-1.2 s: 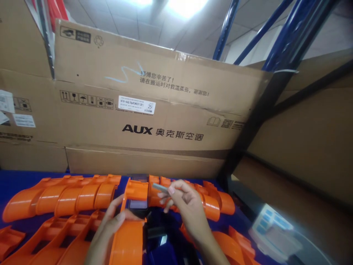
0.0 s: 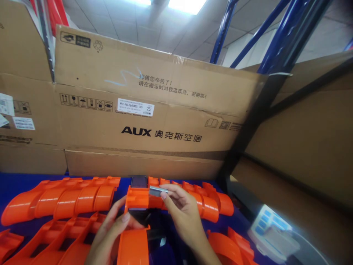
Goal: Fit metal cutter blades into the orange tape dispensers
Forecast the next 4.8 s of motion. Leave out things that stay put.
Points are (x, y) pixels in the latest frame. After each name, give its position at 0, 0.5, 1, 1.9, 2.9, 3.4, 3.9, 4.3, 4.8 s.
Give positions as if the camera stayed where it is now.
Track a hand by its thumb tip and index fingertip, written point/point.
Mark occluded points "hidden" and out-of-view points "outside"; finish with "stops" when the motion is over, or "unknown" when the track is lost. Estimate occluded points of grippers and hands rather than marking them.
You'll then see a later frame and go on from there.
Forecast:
orange tape dispenser body: (134, 236) (136, 238) (130, 233) (131, 244) (137, 247) (140, 249) (143, 253) (132, 254) (129, 254)
metal cutter blade: (158, 191) (158, 193) (146, 184) (141, 190) (139, 193) (139, 194) (143, 196) (139, 196) (135, 196)
black plastic roller: hidden hidden hidden hidden (156, 223) (155, 198) (147, 202) (138, 203) (135, 203)
left hand: (129, 207)/(131, 193) (131, 208)/(133, 196) (126, 201)/(124, 188) (128, 204)/(129, 192) unknown
right hand: (161, 191)/(159, 186) (161, 192)/(159, 187) (160, 193)/(157, 184) (157, 203)/(150, 194) (167, 224)/(161, 219) (164, 203)/(161, 194) (157, 207)/(152, 195) (159, 205)/(152, 194) (161, 230)/(157, 223)

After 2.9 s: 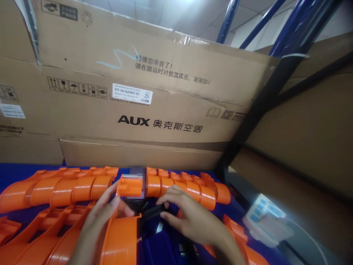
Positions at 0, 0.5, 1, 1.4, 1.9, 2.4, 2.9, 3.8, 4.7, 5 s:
orange tape dispenser body: (134, 233) (137, 235) (139, 239) (128, 240) (125, 240) (124, 241) (125, 241) (126, 242) (128, 243) (130, 240)
metal cutter blade: (137, 182) (136, 183) (141, 185) (136, 185) (133, 185) (133, 186) (133, 186) (132, 190) stops
black plastic roller: (154, 211) (152, 188) (144, 192) (136, 192) (132, 192) (132, 192) (133, 192) (131, 197) stops
small blue side cap: hidden hidden hidden hidden hidden hidden (152, 221) (167, 190) (156, 196) (152, 193)
right hand: (165, 212)/(159, 207) (161, 192)/(159, 183) (154, 196)/(149, 184) (156, 194)/(149, 184) (159, 217)/(155, 211) (158, 218)/(155, 213) (157, 218)/(155, 212) (159, 193)/(156, 178) (152, 194)/(160, 192) (152, 195)/(152, 184)

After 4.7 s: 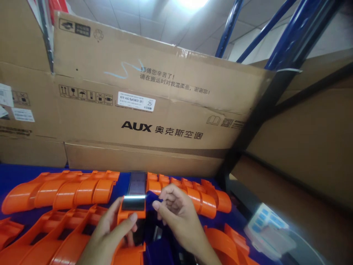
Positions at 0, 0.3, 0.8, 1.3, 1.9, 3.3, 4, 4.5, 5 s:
orange tape dispenser body: (129, 249) (131, 246) (130, 247) (130, 246) (129, 246) (136, 253) (127, 247) (120, 247) (130, 253)
small blue side cap: (157, 202) (153, 198) (150, 201) (153, 203) (146, 210) (141, 226) (131, 209) (117, 201) (128, 220)
blue plastic cover plate: hidden hidden hidden hidden hidden hidden (160, 253) (157, 257) (157, 233)
left hand: (135, 209)/(134, 201) (134, 206)/(134, 198) (135, 205)/(132, 195) (134, 205)/(132, 199) (134, 207)/(130, 197) (149, 226)/(156, 209) (131, 200)/(137, 196) (121, 196)/(132, 191) (126, 211)/(138, 205)
right hand: (153, 199)/(160, 198) (153, 201)/(153, 190) (154, 200)/(151, 197) (154, 203)/(155, 209) (147, 215)/(147, 223) (144, 219)/(146, 209) (160, 193)/(158, 208) (173, 247)/(163, 243) (162, 200)/(167, 202)

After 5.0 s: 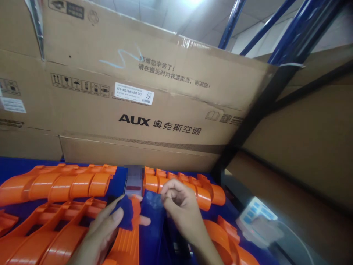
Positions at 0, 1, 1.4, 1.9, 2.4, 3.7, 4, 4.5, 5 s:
orange tape dispenser body: (126, 243) (131, 225) (133, 218) (132, 217) (121, 213) (116, 205) (156, 198) (129, 181) (118, 170)
metal cutter blade: hidden hidden hidden (112, 203) (104, 208) hidden hidden (142, 139) hidden
black plastic roller: hidden hidden hidden hidden hidden hidden (164, 164) (139, 143) hidden
small blue side cap: (125, 212) (114, 199) (121, 219) (121, 222) hidden hidden (171, 182) hidden hidden
blue plastic cover plate: (153, 225) (151, 196) (152, 205) (151, 206) (143, 213) (139, 212) (177, 196) (145, 164) (127, 168)
left hand: (122, 204)/(135, 198) (117, 195)/(120, 179) (129, 210)/(113, 182) (132, 217)/(117, 185) (121, 220)/(116, 182) (125, 205)/(118, 184) (146, 228)/(137, 185) (126, 191)/(116, 168) (117, 174)/(114, 161)
right hand: (159, 193)/(164, 195) (155, 196)/(150, 181) (147, 218)/(147, 193) (146, 217)/(146, 192) (135, 237)/(145, 193) (135, 231)/(143, 189) (174, 192)/(168, 171) (165, 180)/(151, 180) (178, 179)/(164, 186)

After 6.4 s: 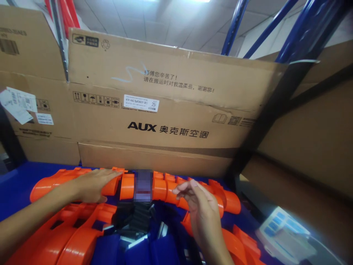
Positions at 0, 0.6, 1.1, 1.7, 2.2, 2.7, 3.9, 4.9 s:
orange tape dispenser body: hidden (116, 172) (145, 220) (133, 213) hidden hidden (122, 208) (107, 229)
metal cutter blade: hidden hidden hidden hidden (160, 231) (162, 227) (159, 188) (158, 191)
right hand: (192, 178)/(181, 186) (186, 179)/(177, 183) (171, 180)/(170, 185) (168, 188)/(168, 199) (166, 221)/(164, 226) (164, 218)/(166, 221) (166, 186)/(169, 189) (164, 193)/(168, 194)

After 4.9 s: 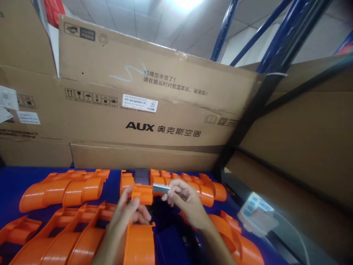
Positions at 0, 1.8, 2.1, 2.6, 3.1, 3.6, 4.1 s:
orange tape dispenser body: (140, 232) (120, 233) (123, 235) (124, 235) (132, 235) (146, 238) (148, 240)
metal cutter blade: (161, 188) (131, 179) (133, 180) (134, 181) (139, 184) (144, 190) (146, 191)
black plastic roller: hidden hidden hidden (159, 219) (168, 187) (162, 191) (155, 195)
left hand: (140, 192)/(137, 186) (122, 188)/(128, 204) (125, 189)/(129, 208) (125, 190)/(130, 210) (136, 190)/(139, 194) (144, 199)/(141, 190) (147, 205)/(143, 192)
right hand: (167, 191)/(169, 190) (151, 222)/(154, 219) (149, 224)/(154, 222) (154, 220)/(156, 217) (175, 187)/(171, 181) (171, 192)/(168, 186) (166, 197)/(161, 191)

